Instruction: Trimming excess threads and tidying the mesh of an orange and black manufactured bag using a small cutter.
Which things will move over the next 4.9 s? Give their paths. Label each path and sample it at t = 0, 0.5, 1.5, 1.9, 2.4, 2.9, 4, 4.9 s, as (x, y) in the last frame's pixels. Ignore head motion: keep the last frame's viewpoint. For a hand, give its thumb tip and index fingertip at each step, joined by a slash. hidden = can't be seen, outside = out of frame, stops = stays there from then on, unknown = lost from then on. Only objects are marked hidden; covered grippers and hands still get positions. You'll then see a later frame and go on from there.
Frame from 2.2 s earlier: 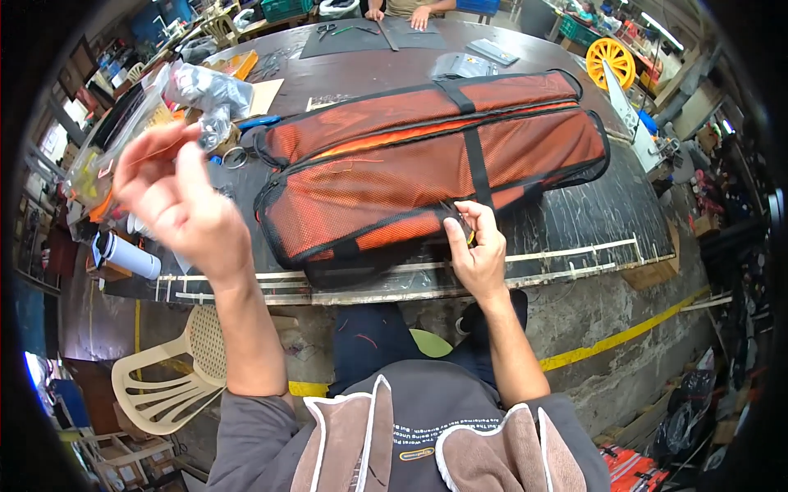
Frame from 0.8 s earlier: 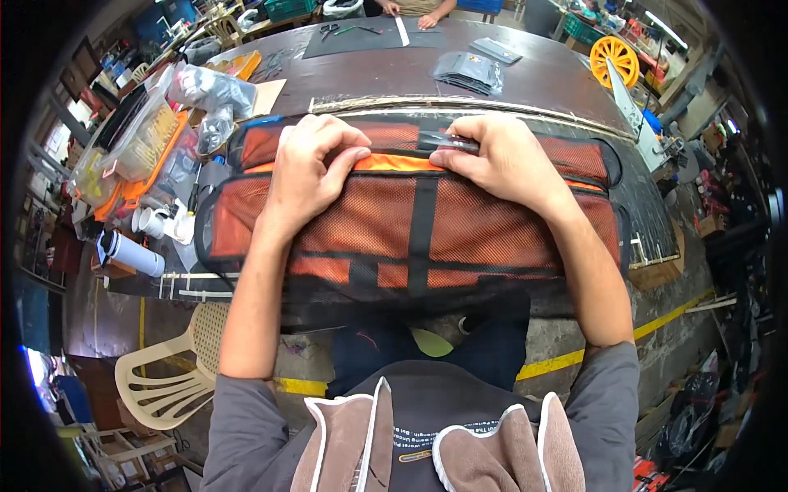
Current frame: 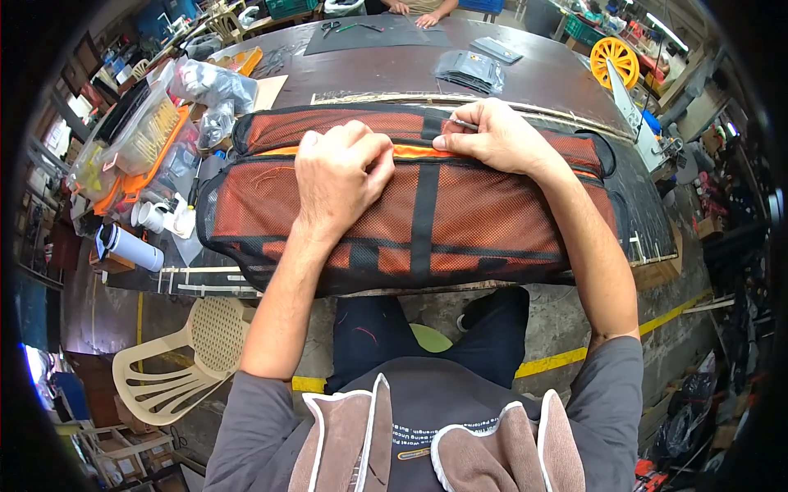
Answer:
orange and black mesh bag: (414, 191) (413, 195) (394, 192) (406, 193) (420, 192) (423, 196) (425, 207) (426, 206)
small thread snips: (462, 123) (421, 139) (544, 219) (537, 226) (534, 227) (540, 175) (521, 214) (495, 212)
left hand: (385, 151)/(383, 148) (390, 162)/(386, 159) (354, 298)/(367, 261) (247, 155)/(252, 144) (155, 116)/(167, 144) (440, 170)/(438, 155) (465, 197)/(461, 191) (458, 182)/(455, 180)
right hand: (433, 143)/(452, 143) (425, 154)/(431, 143) (514, 213)/(525, 195) (508, 219)/(522, 203) (506, 218)/(518, 204) (533, 173)/(533, 156) (505, 213)/(523, 203) (482, 206)/(498, 209)

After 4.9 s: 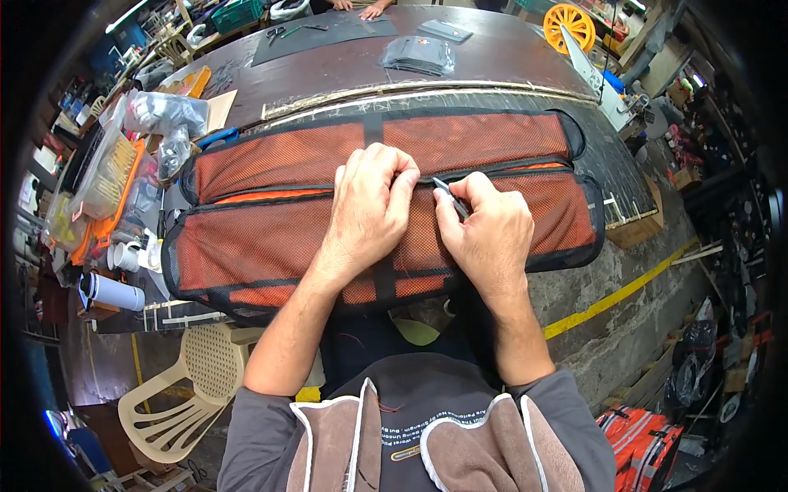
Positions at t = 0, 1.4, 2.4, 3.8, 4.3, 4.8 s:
small thread snips: (453, 198) (470, 201) (473, 198) (445, 173) (442, 173) (461, 181)
left hand: (408, 173)/(406, 172) (387, 170)/(392, 151) (402, 162)/(400, 152) (406, 147)/(411, 149) (406, 148)/(410, 148) (386, 160)/(372, 143)
right hand: (439, 194)/(455, 194) (447, 197)/(459, 191) (452, 194)/(466, 184) (434, 168)/(453, 167) (428, 170)/(448, 169) (444, 178)/(461, 169)

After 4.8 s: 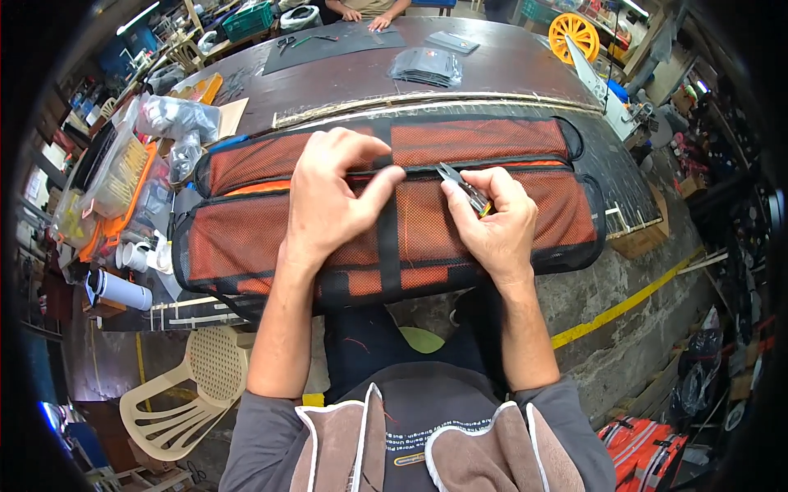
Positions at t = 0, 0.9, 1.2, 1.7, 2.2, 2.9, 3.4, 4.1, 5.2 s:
small thread snips: (465, 189) (426, 181) (426, 177) (425, 176) (426, 178) (474, 200) (441, 177) (453, 133) (450, 214)
left hand: (393, 169)/(379, 152) (393, 157)/(385, 161) (393, 156)/(386, 159) (393, 157)/(386, 160) (390, 157)/(386, 159) (322, 146)/(325, 168) (358, 184)/(362, 171) (366, 200)/(360, 170) (368, 196)/(382, 174)
right hand: (449, 187)/(465, 178) (414, 177)/(434, 174) (416, 175)/(437, 172) (414, 175)/(433, 171) (413, 177)/(434, 174) (443, 183)/(454, 176) (442, 172)/(440, 158) (442, 143)/(451, 132) (447, 192)/(453, 183)

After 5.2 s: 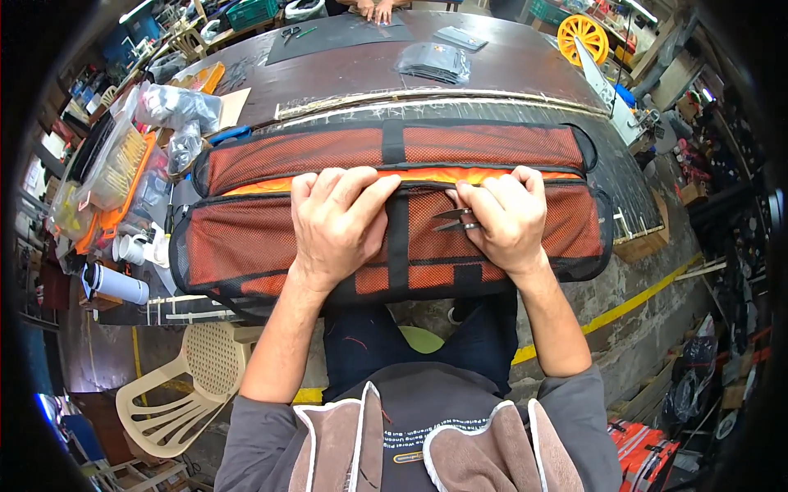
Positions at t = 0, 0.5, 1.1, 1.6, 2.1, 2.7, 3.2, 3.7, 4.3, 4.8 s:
small thread snips: (461, 220) (460, 223) (480, 197) (467, 195) (464, 196) (474, 200) (468, 206) (467, 206) (476, 211) (482, 213)
left hand: (377, 199)/(393, 177) (414, 176)/(420, 167) (413, 182)/(414, 173) (413, 181)/(417, 171) (413, 177)/(418, 169) (228, 154)/(241, 178) (271, 196)/(264, 190) (268, 192)/(262, 192) (294, 212)/(287, 202) (350, 188)/(346, 185)
right hand: (458, 196)/(465, 188) (460, 196)/(465, 189) (462, 195)/(482, 181) (448, 191)/(466, 188) (445, 193)/(462, 189) (467, 204)/(473, 183) (469, 202)/(469, 190) (468, 204)/(469, 194) (471, 208)/(473, 198) (475, 207)/(477, 200)

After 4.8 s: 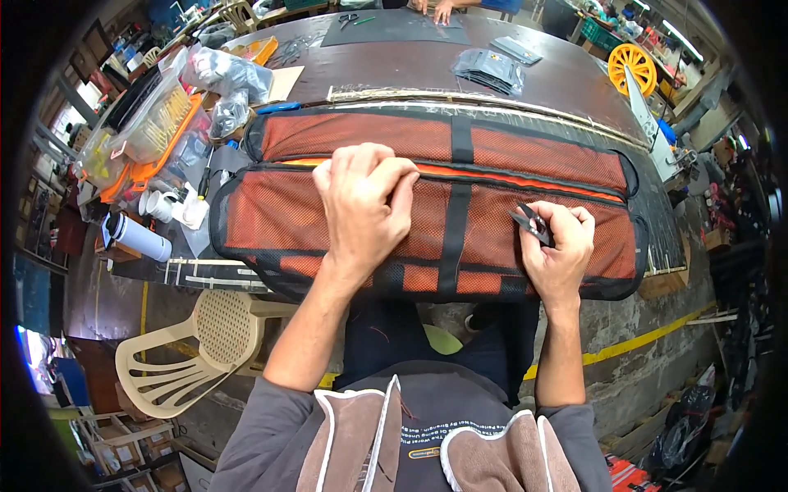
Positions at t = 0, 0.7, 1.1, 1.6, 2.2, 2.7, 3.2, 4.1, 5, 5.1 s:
orange and black mesh bag: (441, 199) (440, 200) (444, 202) (444, 202) (444, 202) (444, 202) (453, 200) (461, 162) (474, 178) (478, 180)
small thread snips: (533, 223) (541, 225) (537, 227) (455, 347) (648, 294) (667, 293) (651, 247) (527, 314) (551, 276) (552, 269)
left hand: (413, 176)/(410, 173) (438, 196)/(428, 196) (456, 308)/(440, 317) (360, 241)/(353, 211) (383, 280)/(363, 213) (379, 278)/(388, 248) (345, 260)/(329, 197) (533, 221)/(565, 166) (514, 258)/(530, 250) (518, 258)/(535, 247)
right hand: (527, 216)/(531, 210) (523, 213)/(532, 209) (528, 221)/(523, 205) (461, 341)/(455, 335) (632, 281)/(620, 303) (655, 264)/(650, 254) (628, 227)/(628, 242) (495, 281)/(511, 293) (545, 258)/(547, 234) (546, 248)/(550, 238)

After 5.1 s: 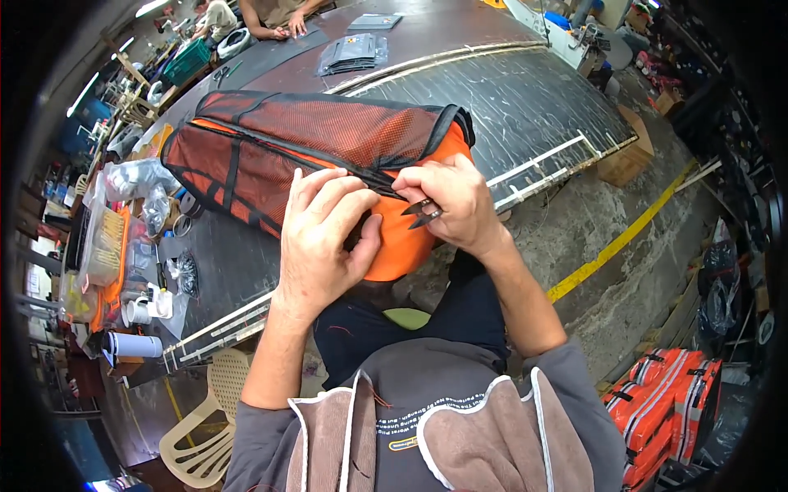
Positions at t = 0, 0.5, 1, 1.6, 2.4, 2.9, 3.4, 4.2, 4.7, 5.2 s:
orange and black mesh bag: (320, 170) (324, 168) (323, 167) (321, 166) (329, 172) (326, 174) (328, 171) (275, 172) (279, 183) (280, 178)
small thread snips: (422, 212) (533, 198) (434, 231) hidden hidden hidden hidden (450, 208) (419, 113) (367, 151)
left hand: (370, 221)/(373, 203) (370, 214)/(368, 195) (376, 214)/(376, 203) (397, 234)/(390, 217) (408, 231)/(401, 225) (420, 233)/(411, 224) (421, 233)/(417, 225) (440, 263)/(418, 269) (304, 130)/(305, 120) (317, 143)/(321, 129)
right hand: (407, 196)/(400, 184) (499, 167)/(502, 160) (420, 212)/(404, 195) (565, 211)/(572, 207) (442, 222)/(452, 211) (436, 216)/(442, 206) (439, 216)/(443, 206) (446, 196)/(440, 187) (397, 123)/(417, 94) (358, 153)/(370, 142)

